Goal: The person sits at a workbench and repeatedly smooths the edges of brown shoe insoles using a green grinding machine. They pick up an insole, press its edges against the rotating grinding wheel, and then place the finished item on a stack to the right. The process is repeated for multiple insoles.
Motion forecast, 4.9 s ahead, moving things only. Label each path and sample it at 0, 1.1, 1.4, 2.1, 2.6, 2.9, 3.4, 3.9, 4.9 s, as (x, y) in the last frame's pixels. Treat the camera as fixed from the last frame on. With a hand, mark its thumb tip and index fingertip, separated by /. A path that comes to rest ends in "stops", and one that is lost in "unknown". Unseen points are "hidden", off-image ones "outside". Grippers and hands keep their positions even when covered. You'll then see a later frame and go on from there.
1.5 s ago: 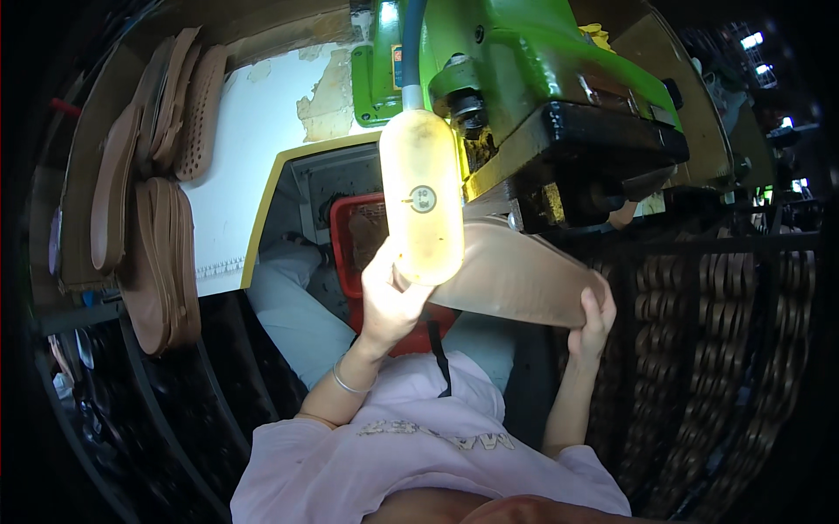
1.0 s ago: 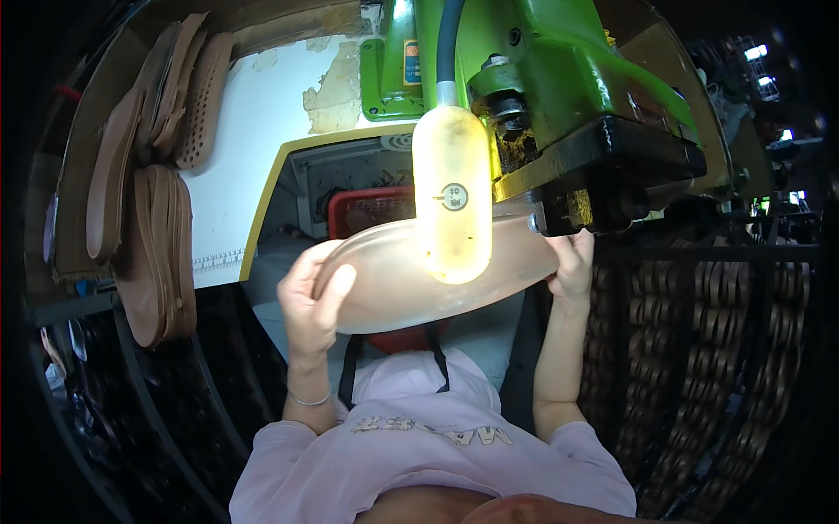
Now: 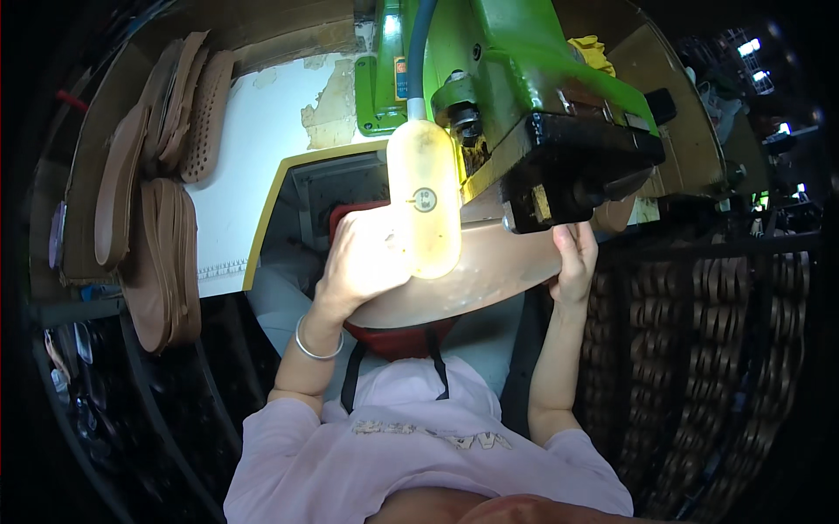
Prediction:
brown shoe insole: (459, 278) (454, 325) (473, 328) (717, 280) (661, 231) (643, 196) (654, 188) (632, 204) (632, 198)
brown shoe insole: (144, 271) (144, 271) (144, 271) (144, 271) (144, 271) (144, 271) (144, 271) (144, 271) (275, 304)
left hand: (411, 249)/(414, 228) (442, 301)/(426, 273) (446, 278)/(431, 252) (480, 320)/(474, 287) (422, 317)/(420, 300) (377, 324)/(373, 311) (315, 345)/(311, 338) (238, 303)/(234, 296) (321, 377)/(329, 366)
right hand: (560, 224)/(553, 216) (462, 260)/(478, 236) (473, 258)/(493, 245) (675, 281)/(675, 277) (675, 176)/(668, 171) (640, 146)/(656, 151) (590, 197)/(621, 179) (597, 210)/(634, 201) (327, 341)/(312, 309)

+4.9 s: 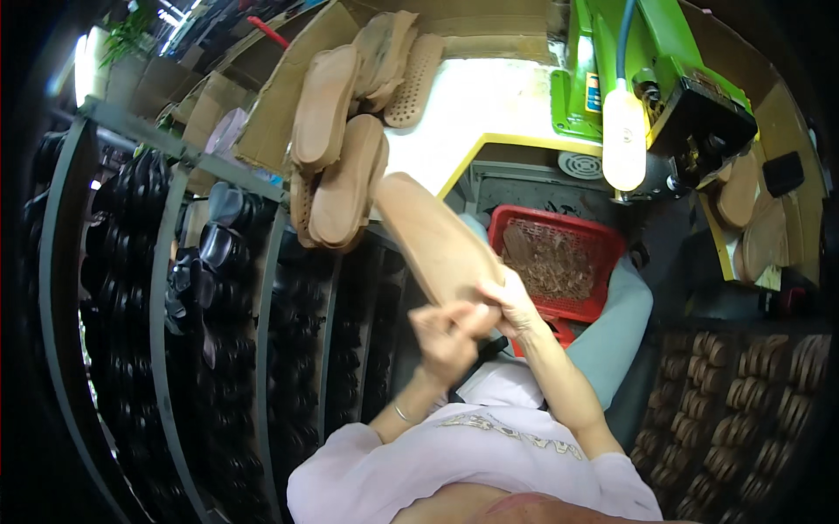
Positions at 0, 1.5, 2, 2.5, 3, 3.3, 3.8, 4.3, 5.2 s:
brown shoe insole: (439, 249) (649, 266) (565, 284) (601, 292) (598, 305) (656, 290) (618, 268) (551, 265) (539, 273)
left hand: (459, 321)/(474, 309) (592, 247)/(595, 230) (486, 283)/(492, 263) (604, 245)/(606, 227) (592, 252)/(592, 242) (603, 259)/(604, 237) (550, 230)/(554, 212) (485, 233)/(486, 217) (488, 234)/(483, 226)
right hand: (482, 288)/(476, 261) (715, 304)/(727, 293) (647, 247)/(661, 225) (595, 304)/(612, 282) (571, 391)/(581, 367) (698, 361)/(708, 346) (713, 233)/(709, 222) (656, 243)/(663, 223) (636, 239)/(640, 217)

